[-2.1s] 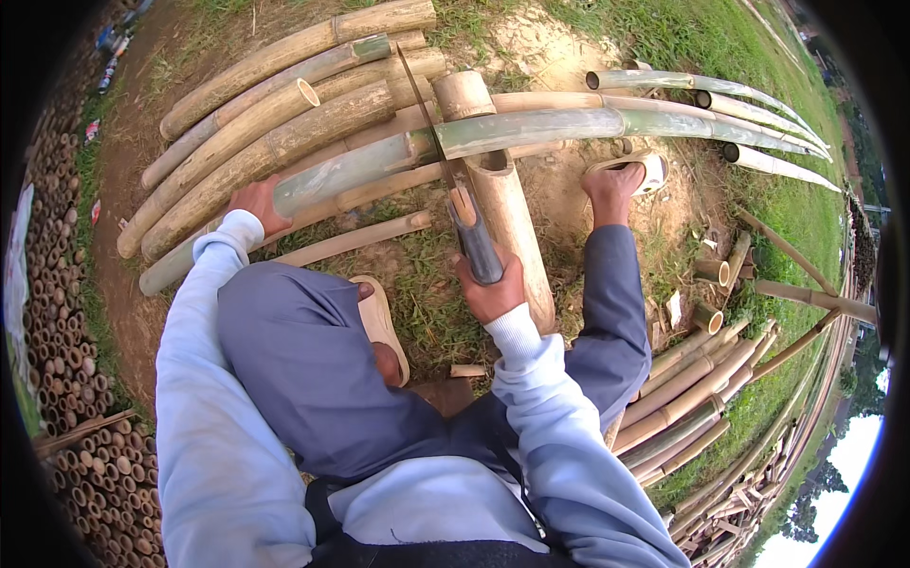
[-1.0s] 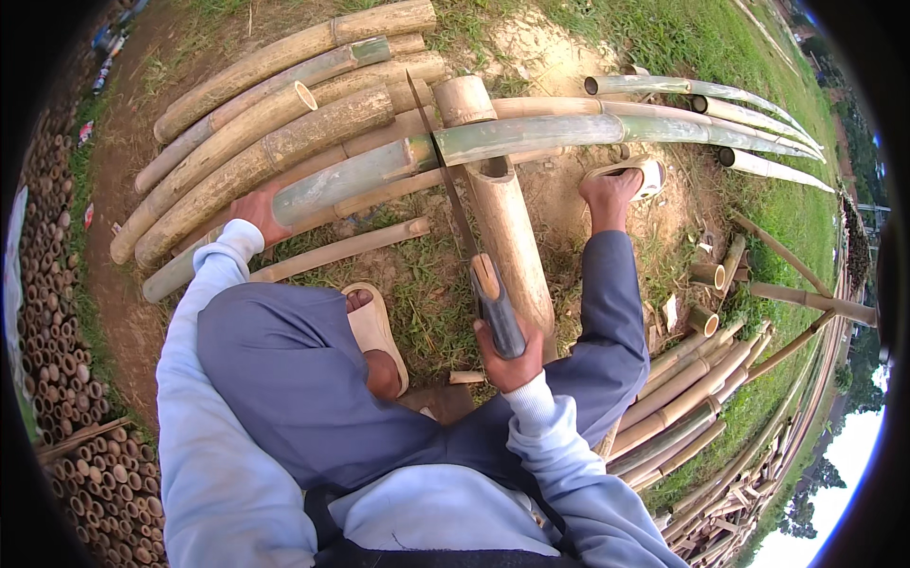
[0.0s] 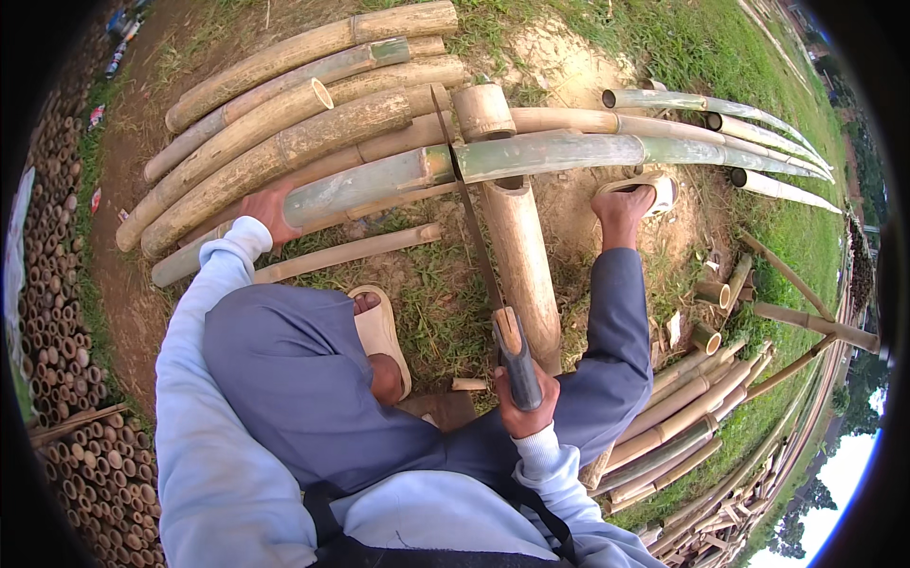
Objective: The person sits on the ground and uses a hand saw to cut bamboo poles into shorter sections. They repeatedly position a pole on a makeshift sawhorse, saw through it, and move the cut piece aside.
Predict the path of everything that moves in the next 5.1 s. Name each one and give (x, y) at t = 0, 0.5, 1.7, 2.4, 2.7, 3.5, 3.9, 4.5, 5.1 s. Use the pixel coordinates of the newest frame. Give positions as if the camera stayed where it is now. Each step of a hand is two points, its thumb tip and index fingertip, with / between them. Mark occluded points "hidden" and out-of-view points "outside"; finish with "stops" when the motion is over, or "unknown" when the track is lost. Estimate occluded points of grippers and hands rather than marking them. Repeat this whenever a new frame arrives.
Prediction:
hand saw: (489, 277) (481, 251) (544, 363) (589, 336) (504, 233) (470, 206) (469, 231) (530, 230) (661, 264)
long green bamboo pole: (583, 149) (618, 145) stops
pale green bamboo section with tan end: hidden (335, 199) (335, 198) (344, 216) (350, 226) (342, 236) (309, 243) (261, 143) (286, 58)
left hand: (297, 232)/(293, 186) (306, 231)/(299, 191) (309, 249)/(299, 208) (319, 263)/(307, 225) (320, 272)/(313, 236) (319, 277)/(313, 252) (298, 270)/(296, 257) (253, 169)/(253, 124) (459, 112)/(468, 87)
right hand: (499, 370)/(502, 357) (492, 336)/(498, 331) (561, 456)/(568, 456) (594, 473)/(601, 464) (521, 344)/(528, 338) (494, 312)/(500, 306) (488, 326)/(495, 323) (534, 384)/(543, 372) (607, 396)/(611, 391)

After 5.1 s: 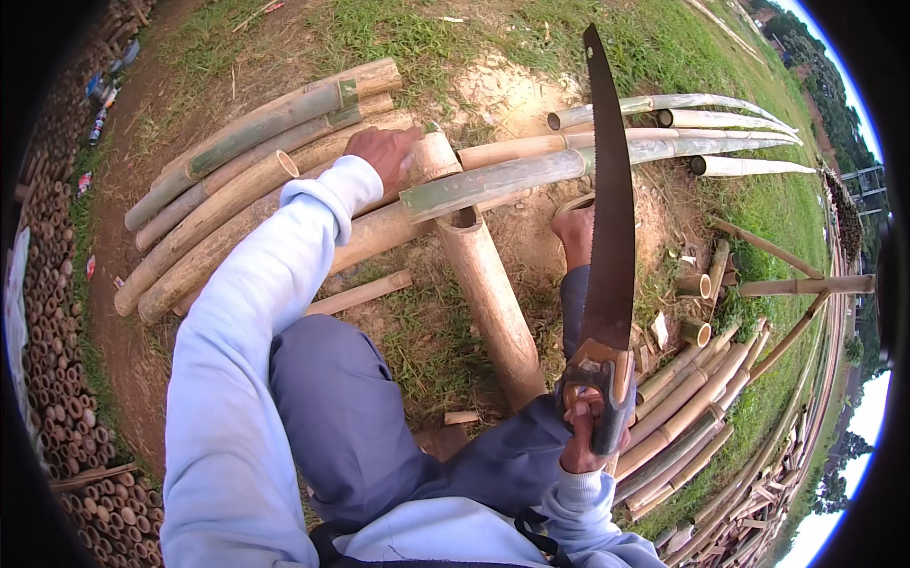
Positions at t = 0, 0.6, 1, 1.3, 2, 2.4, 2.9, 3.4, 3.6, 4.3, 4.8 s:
hand saw: (611, 270) (698, 302) (735, 293) (706, 268) (624, 222) (555, 263) (535, 233) (527, 228) (531, 223) (550, 226) (474, 273)
long green bamboo pole: (576, 162) (602, 158) (556, 165) (471, 187) (482, 186) stops
thin tan bamboo stick: (341, 300) (341, 300) (341, 300) (341, 300) (277, 328) (291, 342) (236, 339) (200, 299) (208, 287) (234, 276) (247, 266)
left hand: (405, 166)/(411, 140) (478, 206)/(472, 172) (381, 232)/(379, 198) (219, 307)/(212, 264) (319, 325)/(305, 300) (312, 336)/(307, 313) (282, 332)/(256, 305) (253, 287)/(227, 266) (265, 275)/(241, 253) (289, 264)/(264, 243) (287, 260)/(264, 238)
right hand: (580, 405)/(585, 399) (639, 424)/(636, 426) (659, 421)/(654, 424) (640, 417)/(636, 415) (605, 415)/(599, 421) (568, 415)/(570, 414) (563, 405)/(563, 401) (563, 403)/(564, 412) (565, 405)/(564, 414) (571, 400)/(570, 406) (502, 381)/(511, 380)

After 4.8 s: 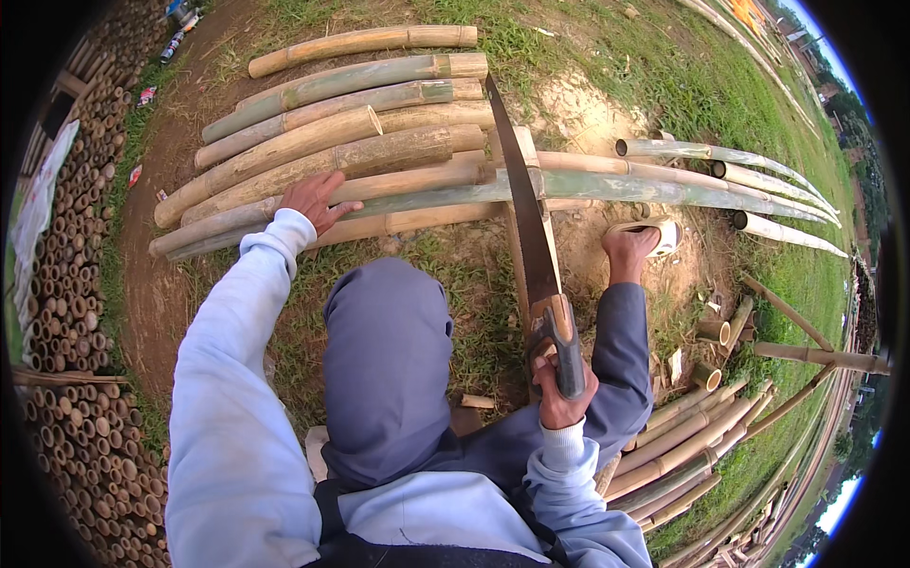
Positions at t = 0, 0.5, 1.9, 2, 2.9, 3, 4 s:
hand saw: (537, 256) (509, 237) (504, 244) (503, 220) (513, 309) (507, 263) (513, 319)
thin tan bamboo stick: (327, 195) (356, 195) (347, 205) (346, 203) (341, 203) (341, 202) (329, 203)
left hand: (357, 205)/(338, 181) (405, 219)/(393, 160) (438, 215)/(430, 190) stops
right hand: (541, 360)/(549, 362) (516, 338)/(522, 334) (502, 344)/(507, 347) (501, 318)/(507, 324) (512, 413)/(516, 399) (504, 353)/(509, 351) (510, 410)/(515, 400)

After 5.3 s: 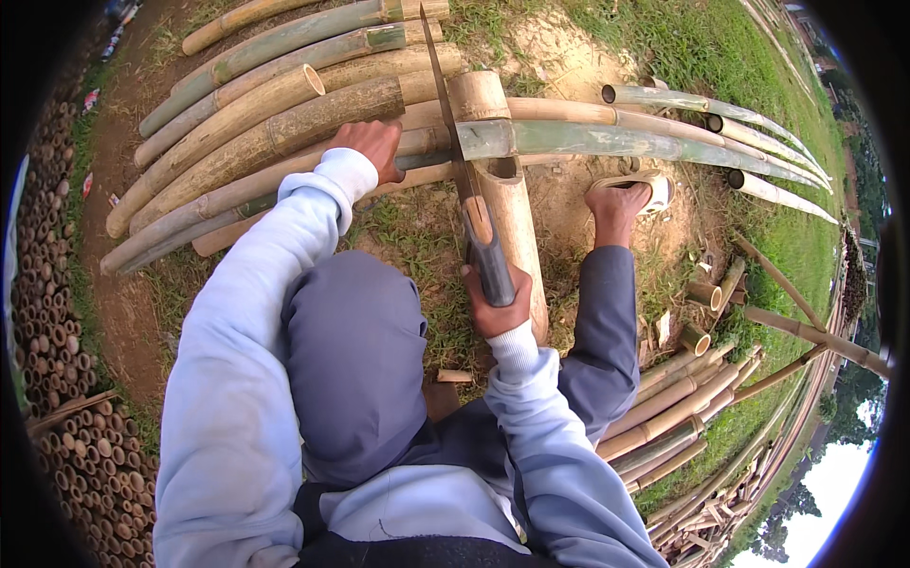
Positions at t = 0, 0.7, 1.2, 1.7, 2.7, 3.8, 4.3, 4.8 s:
hand saw: (461, 170) (460, 169) (479, 263) (468, 226) (459, 183) (457, 174) (459, 164) (462, 163)
long green bamboo pole: (526, 136) (429, 148) (479, 137) (477, 138) (491, 137) (501, 135) stops
thin tan bamboo stick: (270, 182) (360, 274) stops
left hand: (392, 173)/(382, 141) (333, 192)/(320, 146) (318, 194)/(303, 155) (317, 198)/(300, 155) (315, 195)/(304, 154) (320, 191)/(305, 149) stops
right hand: (467, 285)/(477, 294) (451, 272)/(465, 265) (480, 373)/(489, 356) (470, 343)/(476, 333) (457, 296)/(468, 294) (457, 284)/(469, 287) (462, 273)/(471, 268) (463, 274)/(472, 272)

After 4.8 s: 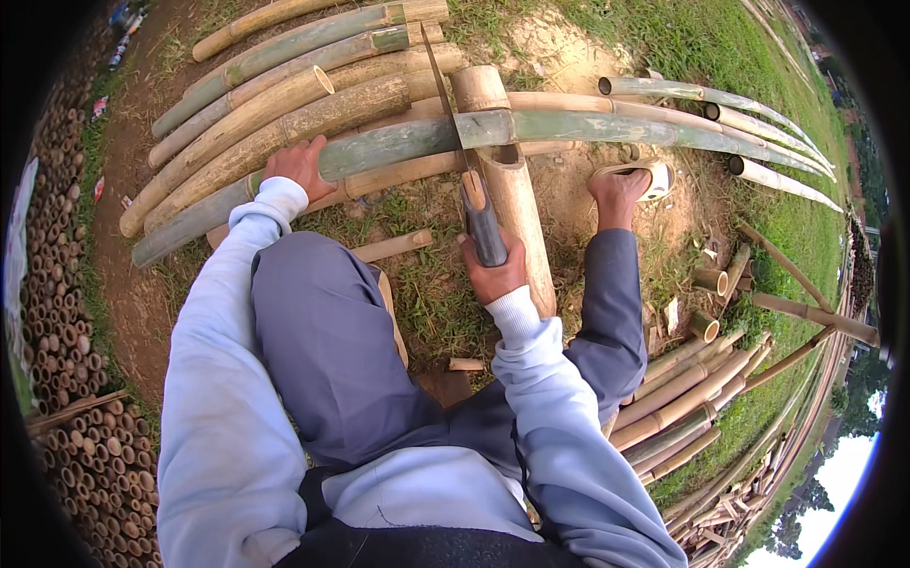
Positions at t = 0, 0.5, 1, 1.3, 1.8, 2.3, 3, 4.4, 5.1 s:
hand saw: (461, 153) (460, 162) (465, 198) (482, 279) (473, 249) (466, 220) (478, 271) (471, 252) (473, 260)
long green bamboo pole: (498, 128) (496, 129) (494, 130) (488, 130) (492, 131) (493, 131) (581, 125) stops
left hand: (327, 189)/(317, 145) (330, 188)/(318, 143) (326, 189)/(316, 144) (319, 193)/(309, 148) (320, 193)/(311, 147) (321, 195)/(312, 150) (319, 214)/(309, 170) (329, 219)/(318, 179) (331, 224)/(323, 185)
right hand: (466, 257)/(475, 255) (473, 268)/(483, 266) (480, 294)/(486, 287) (492, 378)/(498, 356) (485, 351)/(491, 333) (479, 322)/(486, 307) (492, 367)/(497, 359) (489, 364)/(496, 353) (493, 361)/(499, 351)

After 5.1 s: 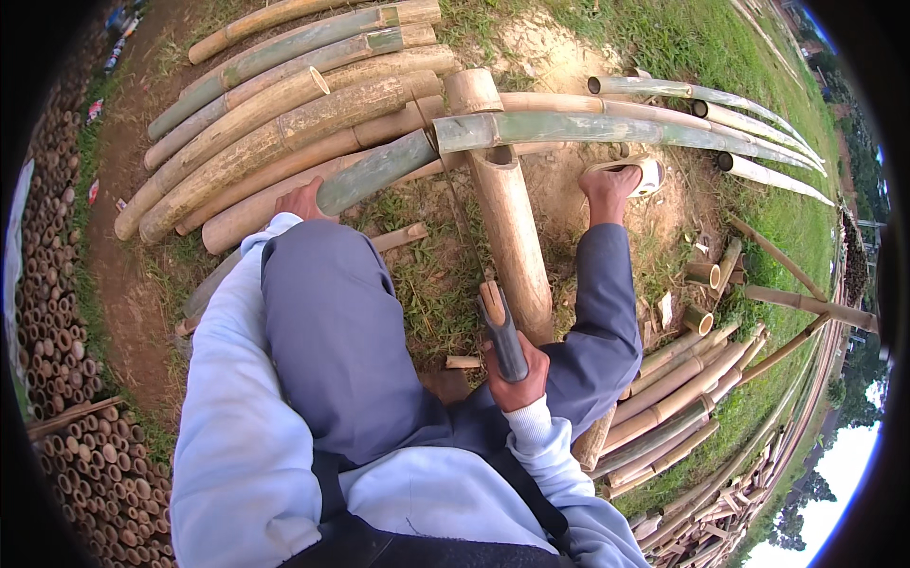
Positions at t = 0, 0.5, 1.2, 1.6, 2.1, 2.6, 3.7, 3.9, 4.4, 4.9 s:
hand saw: (473, 256) (511, 262) (610, 212) (697, 239) (705, 220) (652, 183) (607, 174) (604, 168) (607, 182) (530, 211)
long green bamboo pole: (583, 126) (583, 126) (583, 126) (603, 120) (531, 124) (386, 151) (192, 256) stops
dark green bamboo section: (327, 196) (296, 189) (249, 83) stops
thin tan bamboo stick: (391, 240) (391, 240) (391, 240) (391, 240) (391, 240) (391, 240) (288, 267) (245, 240) (222, 195) (229, 186)
left hand: (329, 221)/(321, 183) (301, 208)/(289, 169) (423, 96)/(419, 79) (524, 151)/(519, 114) (456, 163)/(455, 122) (176, 258)/(172, 219) (301, 275)/(298, 250) (282, 251)/(261, 220) (254, 201)/(235, 178) (261, 190)/(242, 163)
right hand: (494, 356)/(500, 346) (533, 393)/(539, 382) (585, 362)/(586, 363) (636, 376)/(633, 379) (646, 367)/(638, 376) (611, 348)/(613, 361) (593, 354)/(595, 362) (592, 351)/(593, 363) (590, 359)/(593, 363) (540, 346)/(547, 352)

